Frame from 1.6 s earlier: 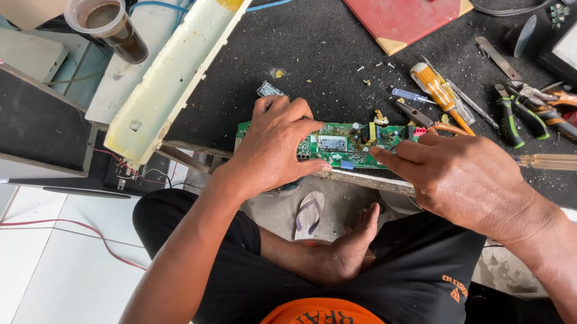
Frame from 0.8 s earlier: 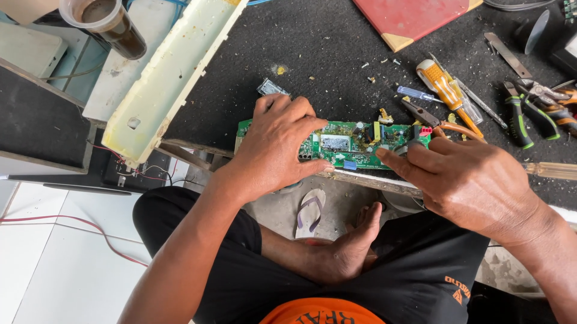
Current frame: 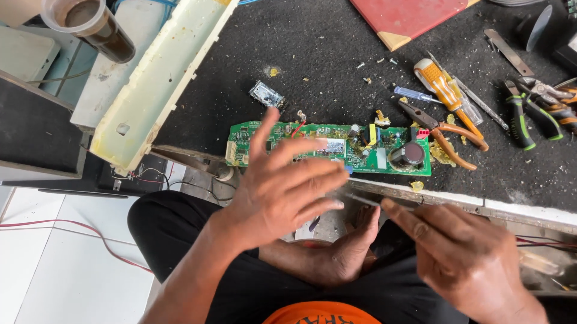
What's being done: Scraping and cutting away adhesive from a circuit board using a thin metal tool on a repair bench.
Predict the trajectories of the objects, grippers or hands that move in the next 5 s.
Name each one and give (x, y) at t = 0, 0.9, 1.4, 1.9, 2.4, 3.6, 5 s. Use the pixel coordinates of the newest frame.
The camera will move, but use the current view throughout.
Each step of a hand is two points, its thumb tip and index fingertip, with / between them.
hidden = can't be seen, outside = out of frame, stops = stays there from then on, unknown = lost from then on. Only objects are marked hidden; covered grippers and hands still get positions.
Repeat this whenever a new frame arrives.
green circuit board: (328, 148) (328, 148) (331, 150) (326, 150) (321, 137) (324, 139) (325, 141)
long thin screwdriver with clear handle: (375, 204) (375, 249) (374, 269) (361, 271) (391, 244) (381, 193) (377, 186)
left hand: (347, 208)/(344, 176) (320, 182)/(341, 182) (329, 181)/(338, 127) (330, 179)/(338, 120) (323, 165)/(325, 109) (334, 165)/(322, 142) (332, 167)/(318, 143)
right hand: (427, 225)/(388, 203) (382, 268)/(372, 240) (380, 293)/(370, 269) (368, 282)/(357, 271) (396, 266)/(393, 235) (400, 214)/(372, 186) (396, 203)/(368, 184)

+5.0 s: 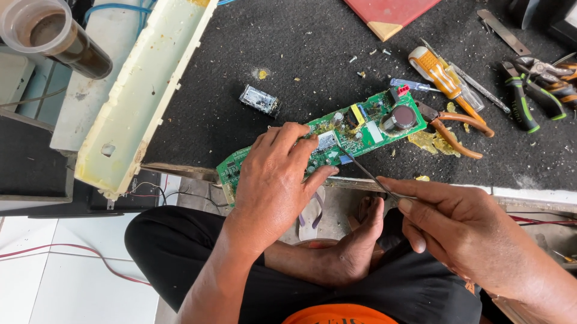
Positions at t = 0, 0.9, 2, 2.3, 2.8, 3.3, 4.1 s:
long thin screwdriver with clear handle: (382, 186) (377, 184) (373, 173) (370, 171) (368, 170) (369, 164) (372, 164)
right hand: (403, 203)/(372, 185) (395, 205)/(368, 182) (401, 208)/(375, 176) (398, 203)/(373, 172) (399, 202)/(373, 175) (397, 196)/(374, 169) (404, 193)/(377, 166)

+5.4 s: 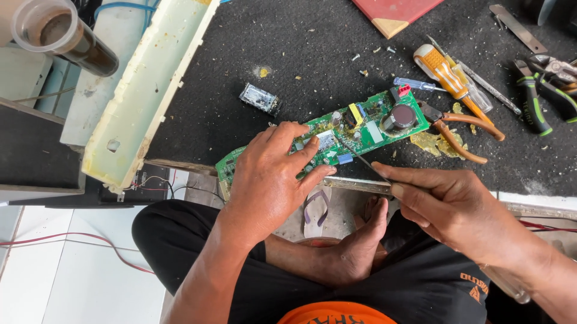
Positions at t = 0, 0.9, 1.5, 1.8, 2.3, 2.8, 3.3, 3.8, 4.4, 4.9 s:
long thin screwdriver with clear handle: (384, 178) (390, 189) (387, 188) (386, 189) (387, 190) (385, 185) (366, 179) (381, 190) (375, 191) (382, 192)
right hand: (395, 189)/(368, 170) (402, 203)/(373, 180) (394, 192)/(365, 176) (394, 195)/(366, 176) (395, 195)/(365, 176) (396, 193)/(365, 173) (374, 184)/(348, 172) (397, 202)/(371, 177) (387, 203)/(363, 182) (394, 206)/(367, 181)

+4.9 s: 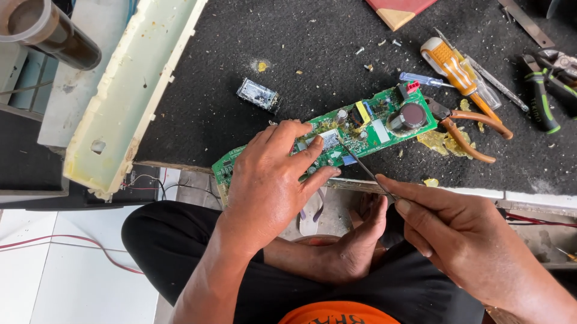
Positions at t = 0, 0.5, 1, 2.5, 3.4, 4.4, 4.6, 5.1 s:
long thin screwdriver with clear handle: (389, 193) (385, 181) (381, 170) (380, 178) (382, 178) (381, 177) (380, 176) (364, 148)
right hand: (402, 207)/(372, 182) (402, 204)/(377, 176) (404, 194)/(378, 169) (394, 190)/(366, 168) (393, 199)/(368, 167) (390, 188)/(362, 168) (388, 187)/(359, 162) (399, 167)/(364, 157)

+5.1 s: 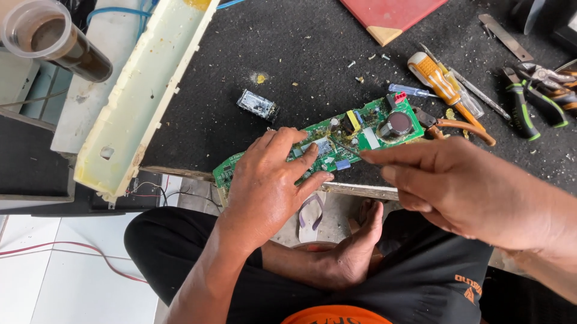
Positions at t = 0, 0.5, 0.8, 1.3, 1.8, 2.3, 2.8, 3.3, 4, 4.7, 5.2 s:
long thin screwdriver with clear handle: (356, 154) (355, 166) (355, 164) (354, 165) (357, 161) (358, 158) (359, 160) (359, 160) (358, 160) (365, 161) (373, 169)
left hand: (328, 176)/(313, 150) (328, 176)/(314, 153) (328, 175)/(314, 152) (329, 176)/(314, 152) (329, 175)/(314, 152) (327, 175)/(313, 152) (326, 175)/(314, 152) (329, 175)/(307, 159) (329, 175)/(315, 135) (330, 175)/(324, 135) (331, 173)/(325, 136)
right hand: (388, 171)/(356, 162) (384, 199)/(359, 170) (380, 197)/(361, 169) (378, 202)/(361, 169) (385, 198)/(361, 167) (399, 191)/(364, 163) (386, 184)/(363, 161) (387, 184)/(364, 162) (385, 186)/(362, 161) (396, 189)/(374, 162) (407, 193)/(380, 171)

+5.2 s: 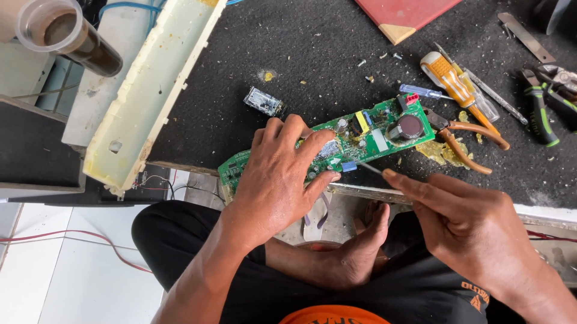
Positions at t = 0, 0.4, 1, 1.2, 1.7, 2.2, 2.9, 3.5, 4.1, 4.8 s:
green circuit board: (326, 148) (326, 148) (327, 148) (327, 149) (329, 149) (331, 148) (330, 149) (334, 149) (337, 148) (346, 146)
long thin screwdriver with clear handle: (379, 172) (376, 169) (380, 161) (379, 173) (372, 171) (372, 172) (389, 184) (392, 196) (394, 198) (439, 206)
left hand: (335, 175)/(331, 137) (336, 175)/(331, 137) (334, 176)/(331, 137) (335, 175)/(331, 139) (340, 171)/(346, 144) (337, 152)/(339, 152) (345, 155)/(338, 152) (345, 143)/(339, 142) (339, 137)/(332, 138) (358, 212)/(349, 202)
right hand: (413, 198)/(385, 174) (420, 204)/(387, 171) (409, 188)/(390, 165) (415, 197)/(386, 172) (404, 202)/(380, 170) (399, 204)/(380, 172) (412, 219)/(400, 189) (417, 230)/(405, 203) (415, 229)/(404, 203) (440, 225)/(473, 182)

